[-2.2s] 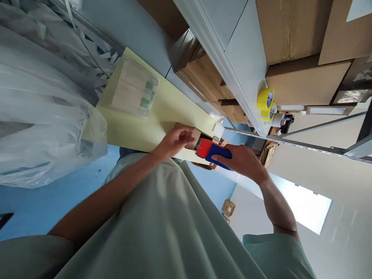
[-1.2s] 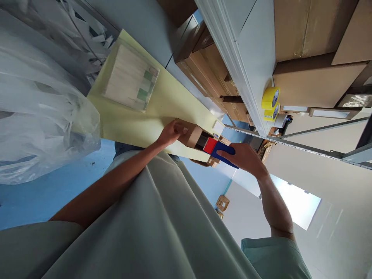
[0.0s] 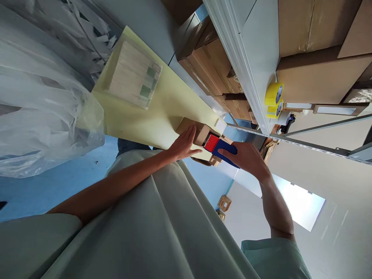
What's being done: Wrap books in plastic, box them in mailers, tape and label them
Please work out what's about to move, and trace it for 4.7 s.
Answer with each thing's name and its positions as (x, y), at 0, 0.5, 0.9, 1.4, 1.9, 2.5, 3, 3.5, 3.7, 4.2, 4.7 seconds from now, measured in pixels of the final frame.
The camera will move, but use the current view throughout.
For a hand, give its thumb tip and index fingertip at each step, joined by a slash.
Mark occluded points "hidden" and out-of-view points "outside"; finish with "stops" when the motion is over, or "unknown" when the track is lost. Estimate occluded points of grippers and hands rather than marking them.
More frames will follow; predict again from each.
orange and blue tape dispenser: (220, 148) (218, 150) (219, 149) (224, 151) (216, 147) (214, 146) (231, 153) (221, 149) (218, 148) (222, 149) (266, 113)
small cardboard mailer box: (195, 133) (195, 134) (197, 135) (204, 139) stops
left hand: (202, 150)/(199, 125) (202, 146)/(211, 134) (199, 141)/(206, 137) (198, 144)/(205, 137) (197, 143)/(202, 135) (210, 130)/(204, 123) (210, 130)/(202, 123) (211, 130)/(203, 123) (212, 131)/(203, 123) (215, 130)/(206, 118) (277, 125)/(272, 110)
right hand: (219, 149)/(229, 155) (217, 151)/(228, 154) (217, 150)/(229, 155) (223, 151)/(231, 157) (216, 148)/(219, 149) (215, 147)/(214, 147) (232, 153)/(234, 157) (222, 150)/(222, 151) (219, 149)/(218, 151) (222, 150)/(222, 153) (265, 120)/(261, 119)

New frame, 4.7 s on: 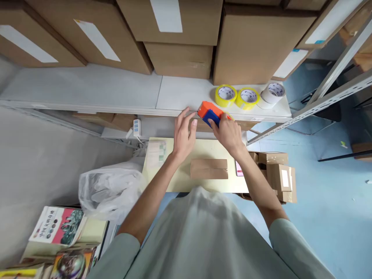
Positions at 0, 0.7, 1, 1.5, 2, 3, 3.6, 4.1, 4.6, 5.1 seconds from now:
orange and blue tape dispenser: (212, 115) (191, 98) stops
small cardboard mailer box: (209, 169) (209, 169) (210, 169) (209, 170) (198, 156) (194, 156) (196, 159) (196, 160) stops
left hand: (195, 122)/(196, 114) (179, 143)/(179, 138) (197, 169)/(190, 168) (195, 168)/(193, 176) (182, 167)/(182, 167) (171, 157)/(174, 152) (179, 161)/(179, 161) (175, 160)/(174, 163) (175, 161)/(172, 159) unknown
right hand: (211, 120)/(221, 120) (203, 121)/(206, 109) (221, 168)/(229, 163) (225, 166)/(224, 168) (216, 167)/(214, 165) (213, 158)/(213, 157) (209, 163)/(212, 166) (212, 160)/(216, 168) (208, 156)/(211, 159) (214, 150)/(216, 159)

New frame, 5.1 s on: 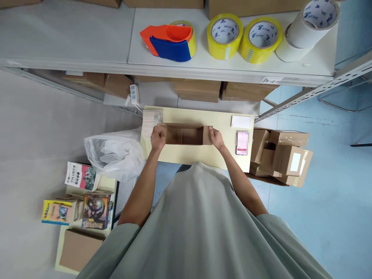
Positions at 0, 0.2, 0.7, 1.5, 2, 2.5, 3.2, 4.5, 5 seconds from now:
small cardboard mailer box: (185, 135) (185, 134) (183, 133) (179, 133) (176, 133) (177, 133) (185, 135) (185, 133) (183, 132)
plastic-wrapped books: (152, 120) (152, 120) (152, 120) (152, 120) (154, 123) (152, 123) (151, 102) (191, 135) (186, 132)
right hand: (208, 123)/(210, 134) (208, 125)/(211, 135) (195, 123)/(197, 125) (191, 126)/(200, 119) (183, 141)/(192, 139) (188, 139)/(194, 137) (198, 143)/(203, 132) (197, 143)/(207, 127) (197, 142)/(208, 127)

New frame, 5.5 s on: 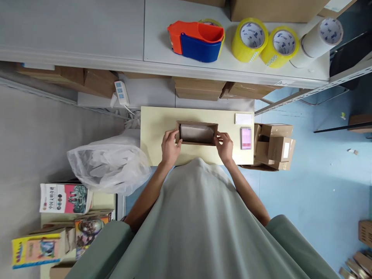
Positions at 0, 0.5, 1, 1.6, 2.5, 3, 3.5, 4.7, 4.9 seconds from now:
left hand: (180, 140)/(180, 131) (180, 140)/(182, 133) (189, 141)/(191, 134) (187, 143)/(171, 120) (188, 143)/(177, 118) (187, 142)/(178, 124) (183, 134)/(179, 127) (181, 130)/(178, 126) (182, 131)/(179, 126)
right hand: (216, 136)/(214, 134) (213, 120)/(214, 122) (206, 128)/(208, 124) (209, 132)/(212, 123) (210, 135)/(209, 122) (207, 137)/(209, 126) (210, 132)/(209, 130) stops

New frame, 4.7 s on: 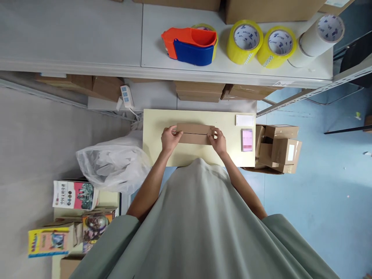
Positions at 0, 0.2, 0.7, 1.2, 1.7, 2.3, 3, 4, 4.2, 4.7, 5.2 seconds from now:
orange and blue tape dispenser: (191, 45) (191, 45) (191, 45) (191, 45) (191, 45) (191, 45) (191, 45) (189, 47) (180, 92) (168, 137) (174, 150)
small cardboard mailer box: (194, 133) (194, 134) (194, 134) (196, 134) (201, 139) stops
left hand: (181, 132)/(177, 127) (181, 132)/(179, 128) (180, 133)/(179, 129) (181, 133)/(179, 130) (185, 139)/(183, 139) (191, 141)/(182, 138) (189, 141)/(183, 139) (111, 102)/(125, 90) (120, 120)/(122, 106) (129, 139)/(135, 136) (156, 144)/(163, 148)
right hand: (208, 134)/(210, 130) (208, 136)/(210, 130) (209, 136)/(211, 132) (209, 135)/(212, 130) (213, 139)/(217, 136) (210, 141)/(216, 137) (214, 140)/(220, 142) (184, 63)/(198, 47) (176, 104)/(190, 89) (166, 148)/(177, 137) (169, 155)/(186, 149)

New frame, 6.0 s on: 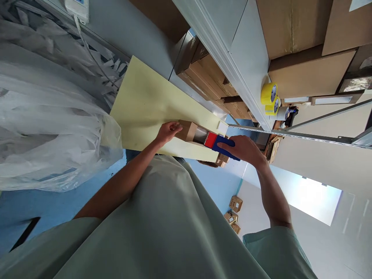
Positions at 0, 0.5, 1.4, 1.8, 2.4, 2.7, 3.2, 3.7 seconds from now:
orange and blue tape dispenser: (219, 144) (219, 144) (215, 145) (214, 145) (212, 145) (222, 145) (217, 144) (208, 141)
small cardboard mailer box: (192, 133) (193, 132) (196, 135) (195, 135) (199, 134) (201, 136) (199, 136) (198, 137)
left hand: (183, 128)/(180, 125) (184, 128)/(181, 124) (196, 146)/(193, 129) (196, 148)/(192, 128) (197, 137)/(201, 136) (197, 137)/(199, 135) (192, 139)/(197, 133) (200, 134)/(196, 125)
right hand: (218, 143)/(229, 150) (216, 142)/(227, 149) (213, 144)/(224, 149) (213, 144)/(225, 148) (210, 144)/(222, 147) (221, 144)/(230, 148) (218, 143)/(223, 146) (214, 142)/(214, 141)

